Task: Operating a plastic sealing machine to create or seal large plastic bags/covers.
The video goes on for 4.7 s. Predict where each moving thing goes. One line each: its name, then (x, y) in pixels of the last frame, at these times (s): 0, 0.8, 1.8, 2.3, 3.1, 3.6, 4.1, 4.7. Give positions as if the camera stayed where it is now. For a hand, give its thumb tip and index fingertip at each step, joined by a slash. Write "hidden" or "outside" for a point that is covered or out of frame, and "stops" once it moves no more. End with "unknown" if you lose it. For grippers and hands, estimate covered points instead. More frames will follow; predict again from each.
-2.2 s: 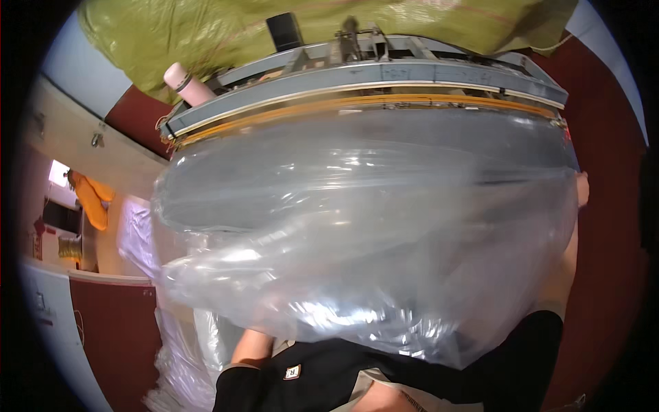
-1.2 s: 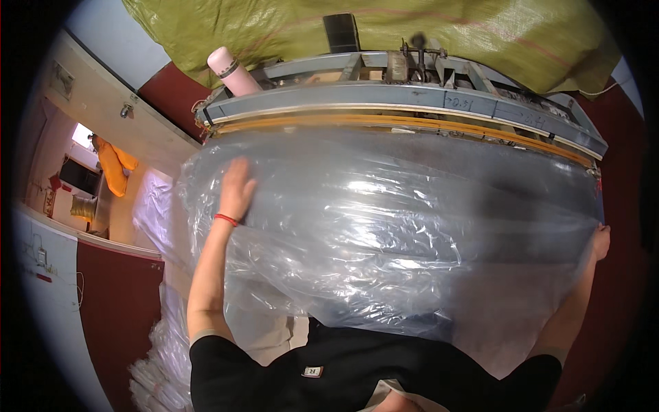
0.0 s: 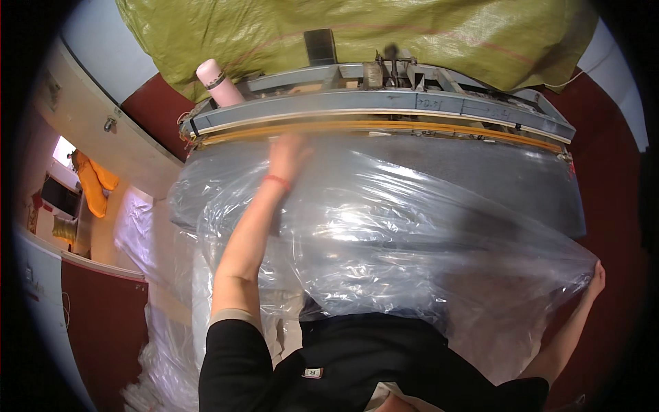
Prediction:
large clear plastic film: (376, 237) (408, 207) (377, 225) (345, 254) (376, 239) (430, 234) (435, 239) (388, 243)
left hand: (310, 151)/(303, 143) (228, 135)/(230, 142) (243, 170)/(244, 166) (236, 241)/(236, 239) (181, 167)/(171, 157) (205, 158)/(201, 155) (492, 307)/(500, 290) (255, 268)/(288, 227)
right hand: (599, 262)/(596, 262) (551, 145)/(552, 149) (587, 163)/(593, 160) (371, 178)/(378, 178) (588, 210)/(589, 215) (579, 202)/(581, 207) stops

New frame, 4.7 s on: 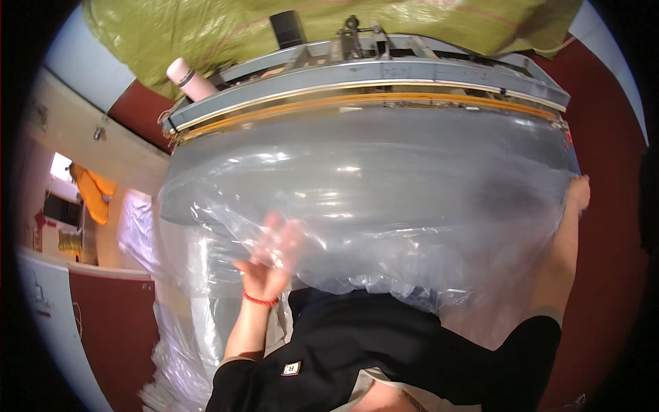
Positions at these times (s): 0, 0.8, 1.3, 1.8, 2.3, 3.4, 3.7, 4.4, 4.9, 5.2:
large clear plastic film: (366, 221) (338, 219) (337, 208) (344, 204) (366, 190) (373, 177) (380, 188) (327, 232) (320, 232) (353, 221)
left hand: (224, 253)/(257, 211) (225, 169)/(218, 158) (237, 148)/(217, 140) (244, 137)/(235, 135) (203, 129)/(210, 128) (183, 138)/(186, 140) (212, 148)/(211, 149) (250, 154)/(246, 155) (282, 154)/(273, 158) (250, 217)/(253, 213)
right hand: (578, 176)/(582, 178) (580, 177)/(583, 181) (582, 178)/(584, 184) (591, 210)/(589, 214) (595, 166)/(589, 166) (561, 123)/(563, 124) (589, 161)/(591, 162) (318, 154)/(309, 120) (304, 146)/(299, 150) (470, 111)/(467, 112)

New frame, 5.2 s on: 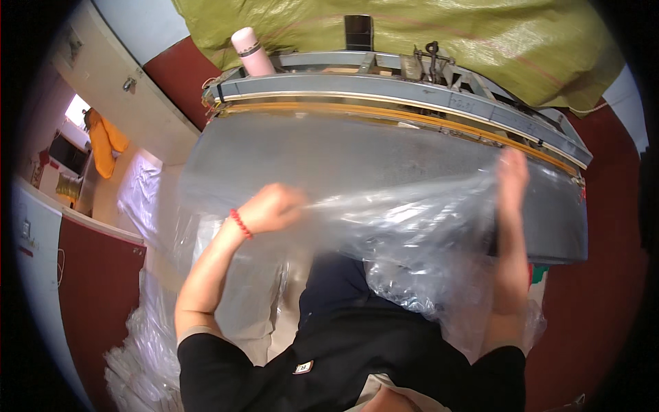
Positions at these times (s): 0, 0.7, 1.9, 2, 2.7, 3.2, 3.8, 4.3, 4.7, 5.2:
large clear plastic film: (396, 232) (359, 216) (447, 243) (447, 243) (409, 277) (375, 231) (378, 226) (382, 238) (389, 246) (437, 212)
left hand: (293, 207)/(296, 204) (197, 175)/(188, 162) (494, 292)/(503, 264) (491, 294)/(492, 277) (120, 246)/(128, 238) (308, 208)/(317, 164) (324, 188)/(322, 155) (313, 158)/(308, 156) (316, 155)/(310, 147) (264, 110)/(267, 113)
right hand: (512, 154)/(507, 154) (587, 227)/(588, 233) (583, 223)/(581, 228) (584, 223)/(582, 229) (586, 223)/(586, 228) (586, 224)/(586, 230) (586, 223)/(585, 229) (600, 236)/(596, 233) (614, 269)/(614, 264) (584, 186)/(583, 187)

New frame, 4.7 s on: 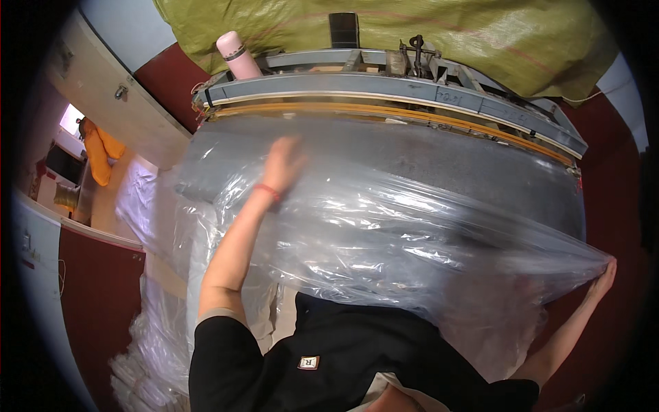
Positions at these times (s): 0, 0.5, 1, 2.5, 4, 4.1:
large clear plastic film: (381, 242) (427, 207) (424, 195) (391, 243) (377, 235) (377, 234)
left hand: (304, 155)/(298, 147) (252, 112)/(255, 115) (254, 107)/(254, 112) (304, 278)/(307, 269) (282, 160)/(277, 159) (284, 154)/(278, 154)
right hand: (613, 260)/(613, 255) (580, 176)/(579, 178) (565, 160)/(565, 163) (567, 207)/(568, 211) stops

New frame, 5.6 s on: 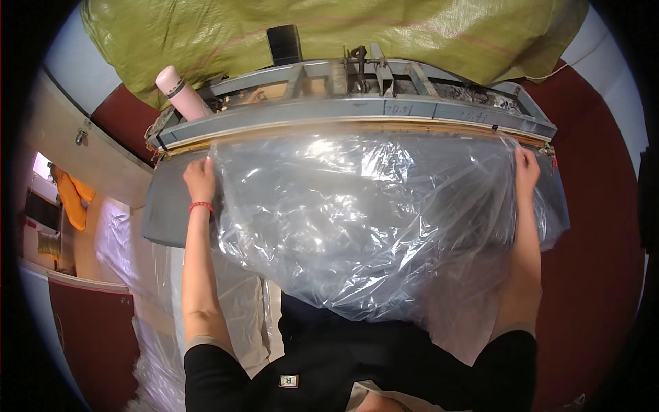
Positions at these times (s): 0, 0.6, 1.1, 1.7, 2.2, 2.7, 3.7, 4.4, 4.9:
large clear plastic film: (360, 221) (340, 277) (355, 262) (310, 229) (362, 243) (387, 252) (330, 253) (338, 241) (341, 241)
left hand: (207, 159)/(204, 163) (269, 222)/(275, 222) (282, 296)/(280, 286) (150, 204)/(137, 200) (137, 203)/(130, 205) (401, 315)/(400, 309) (94, 209)/(91, 208) (235, 208)/(226, 190) (237, 181)/(231, 180)
right hand: (521, 148)/(521, 152) (451, 167)/(451, 152) (438, 95)/(422, 96) (546, 164)/(545, 165) (546, 182)/(545, 180) (551, 184)/(551, 190) (547, 181)/(548, 185) (553, 184)/(553, 186) (572, 195)/(567, 196)

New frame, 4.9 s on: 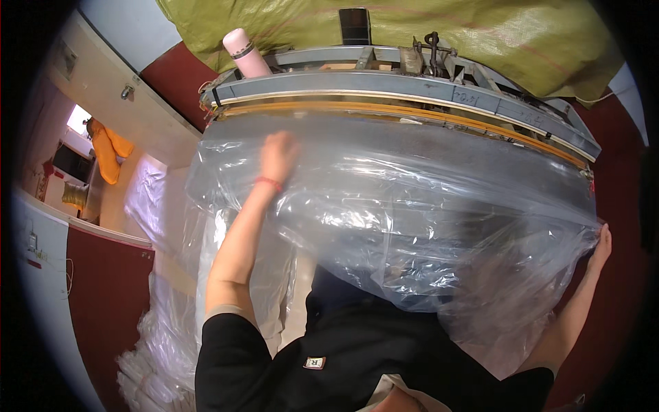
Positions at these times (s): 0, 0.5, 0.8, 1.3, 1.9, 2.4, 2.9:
large clear plastic film: (391, 221) (427, 206) (429, 194) (425, 193) (393, 201) (404, 234) (407, 235)
left hand: (298, 145)/(292, 143) (263, 116)/(267, 119) (258, 105)/(259, 111) (252, 107)/(253, 108) (236, 160)/(230, 156) (290, 175)/(282, 155) (314, 195)/(320, 179)
right hand: (606, 226)/(601, 227) (597, 188)/(595, 188) (572, 156)/(571, 161) (584, 164)/(586, 166) (463, 142)/(466, 145) (576, 211)/(577, 216) (579, 211)/(581, 216)

